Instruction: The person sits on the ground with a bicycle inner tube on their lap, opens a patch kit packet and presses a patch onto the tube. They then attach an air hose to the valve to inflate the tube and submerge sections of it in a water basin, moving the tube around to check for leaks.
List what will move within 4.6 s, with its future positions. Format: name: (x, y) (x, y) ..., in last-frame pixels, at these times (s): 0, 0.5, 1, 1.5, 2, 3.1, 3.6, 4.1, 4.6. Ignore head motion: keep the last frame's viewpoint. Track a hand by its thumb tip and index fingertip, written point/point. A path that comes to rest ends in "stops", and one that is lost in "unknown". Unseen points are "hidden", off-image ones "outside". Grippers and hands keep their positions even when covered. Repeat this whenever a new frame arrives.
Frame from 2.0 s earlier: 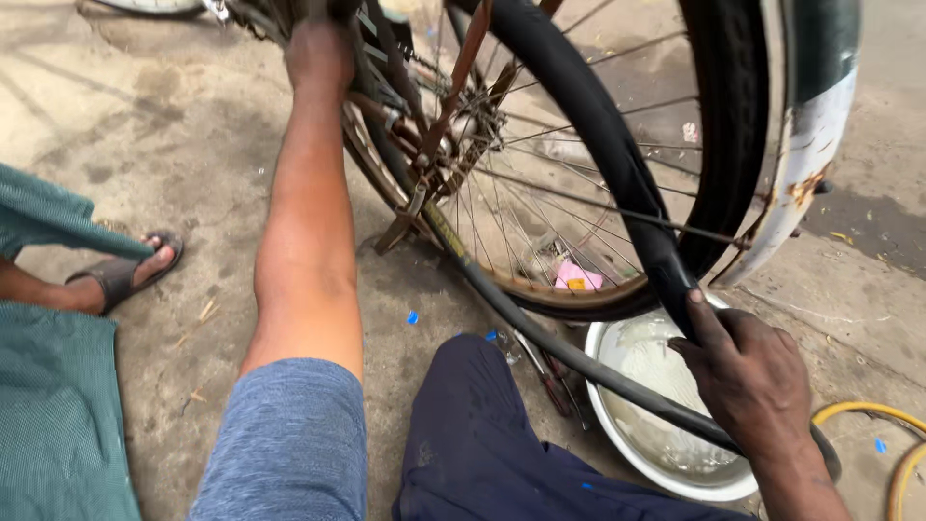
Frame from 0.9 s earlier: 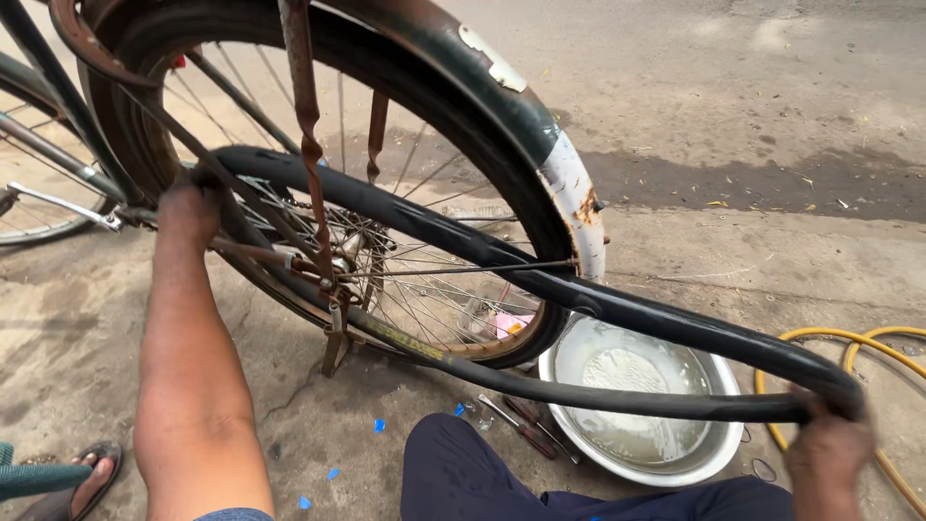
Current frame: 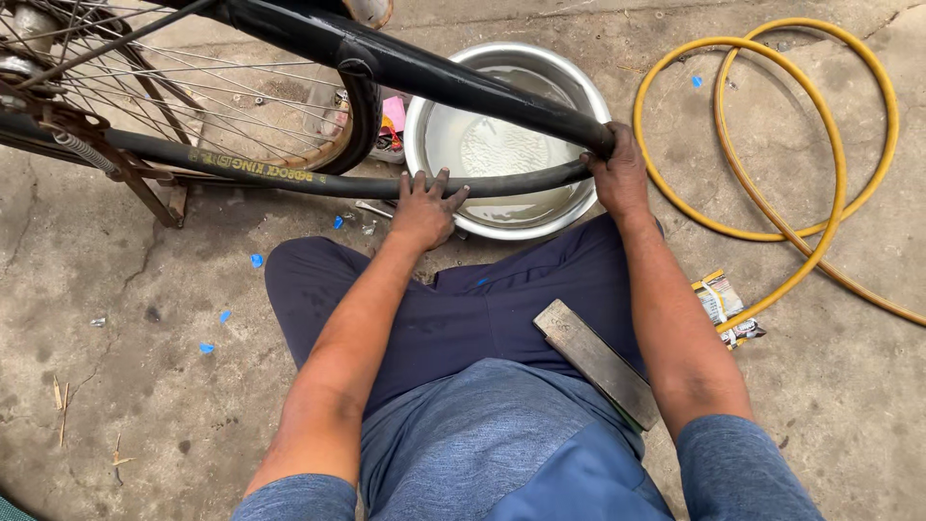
black bicycle inner tube: (383, 61) (396, 74) (396, 83) (318, 73) (287, 51) (280, 49) (332, 65) (318, 33) outside
left hand: (450, 212)/(469, 185) (464, 198)/(467, 184) (467, 198)/(459, 188) (469, 181)/(454, 173) (461, 191)/(455, 180) (468, 190)/(459, 184) (467, 193)/(461, 186) (465, 206)/(472, 182) outside
right hand: (582, 153)/(603, 123) (551, 160)/(568, 121) (562, 153)/(575, 117) (565, 152)/(574, 120) (564, 149)/(575, 117) (554, 155)/(573, 121) (553, 163)/(576, 128) (589, 155)/(620, 128) (596, 156)/(631, 100)

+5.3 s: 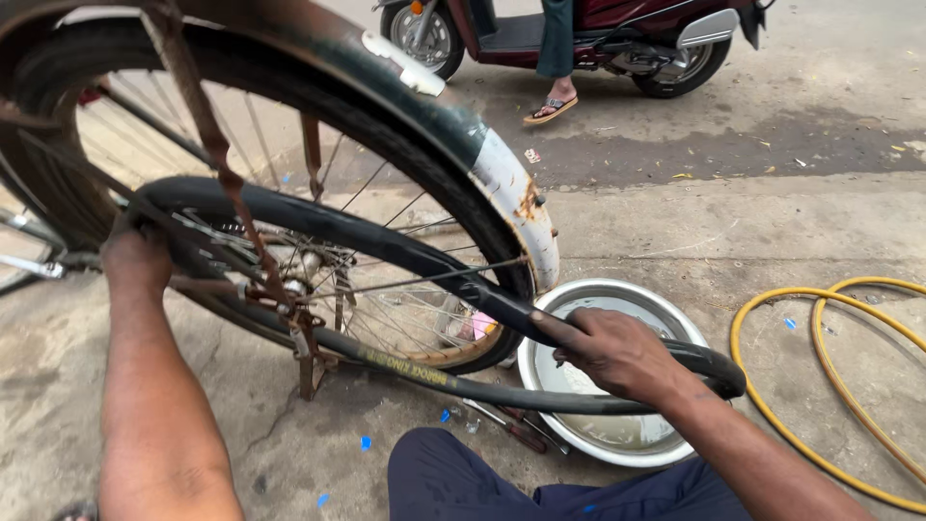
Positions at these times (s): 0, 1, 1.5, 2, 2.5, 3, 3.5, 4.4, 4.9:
black bicycle inner tube: (434, 265) (462, 279) (459, 276) (515, 302) (522, 311) (518, 312) (509, 306) (453, 279) (460, 275)
left hand: (166, 198)/(151, 193) (178, 203)/(161, 191) (384, 353)/(346, 336) (566, 418)/(578, 395) (577, 401)/(574, 391) (573, 407)/(570, 394) (572, 407)/(568, 396) (574, 415)/(577, 393) (471, 376)/(469, 340)
right hand: (564, 359)/(537, 316) (728, 392)/(712, 373) (695, 397)/(693, 376) (700, 410)/(698, 385) (667, 396)/(665, 384) (667, 397)/(663, 382) (665, 399)/(661, 380) (686, 418)/(683, 395) (705, 488)/(691, 455)

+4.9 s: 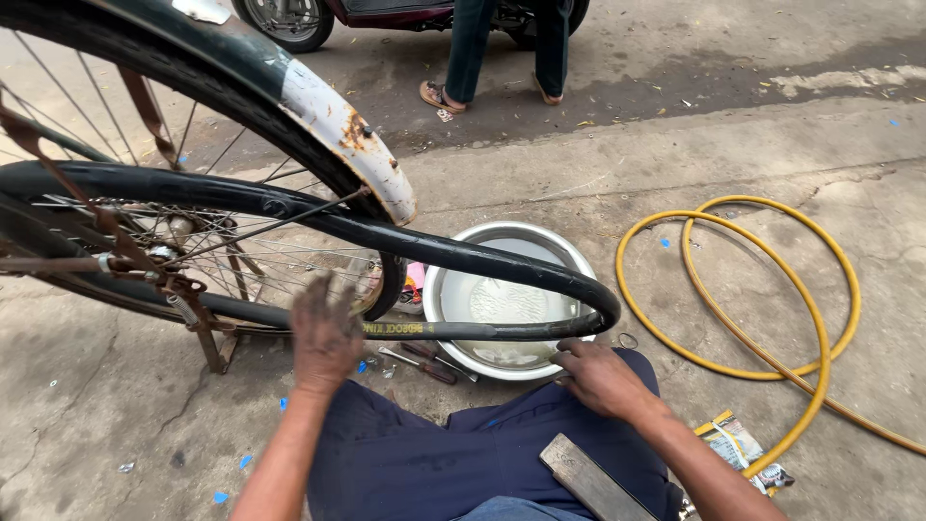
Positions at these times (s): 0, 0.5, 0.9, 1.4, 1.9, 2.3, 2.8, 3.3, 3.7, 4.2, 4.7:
black bicycle inner tube: (333, 221) (320, 198) (303, 184) (292, 183) (344, 190) (370, 207) (351, 218) (426, 238) (412, 246) stops
left hand: (357, 315)/(348, 281) (28, 211)/outside (4, 164)/outside outside outside (21, 201)/outside (440, 357)/(442, 325) (472, 334)/(478, 323) (474, 332)/(472, 323) (475, 342)/(466, 326) (472, 345)/(466, 327)
right hand: (563, 377)/(553, 354) (551, 313)/(547, 276) (515, 281)/(514, 233) (426, 256)/(398, 220) (556, 325)/(555, 308) (613, 280)/(618, 273) (574, 302)/(580, 292) (567, 304)/(569, 289) (546, 305)/(549, 289) (534, 309)/(536, 292) (539, 307)/(540, 296)

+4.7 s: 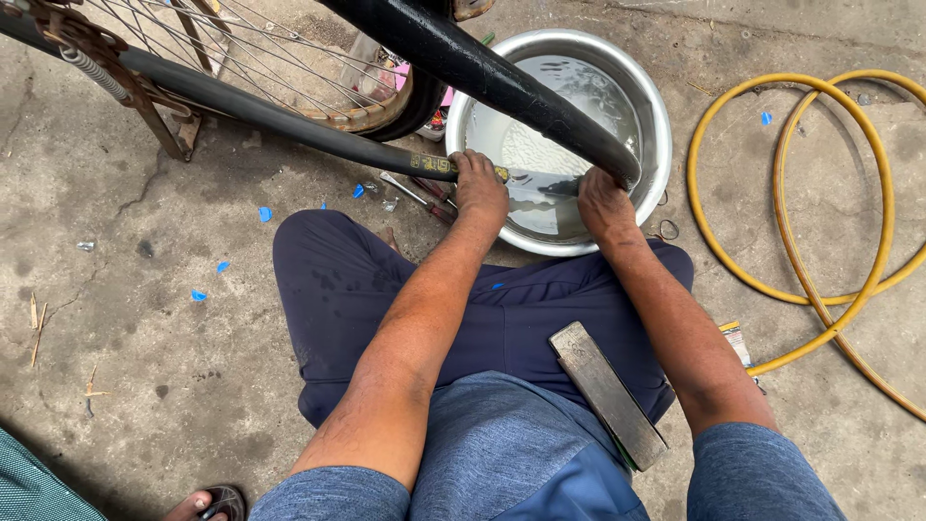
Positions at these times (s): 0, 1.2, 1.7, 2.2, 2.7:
black bicycle inner tube: (441, 51) outside outside outside outside
left hand: (489, 200)/(487, 174) (469, 207)/(490, 180) outside outside outside
right hand: (587, 179)/(592, 163) (599, 225)/(595, 211) (610, 251)/(622, 218) (574, 178)/(588, 99) (463, 151)/(421, 102)

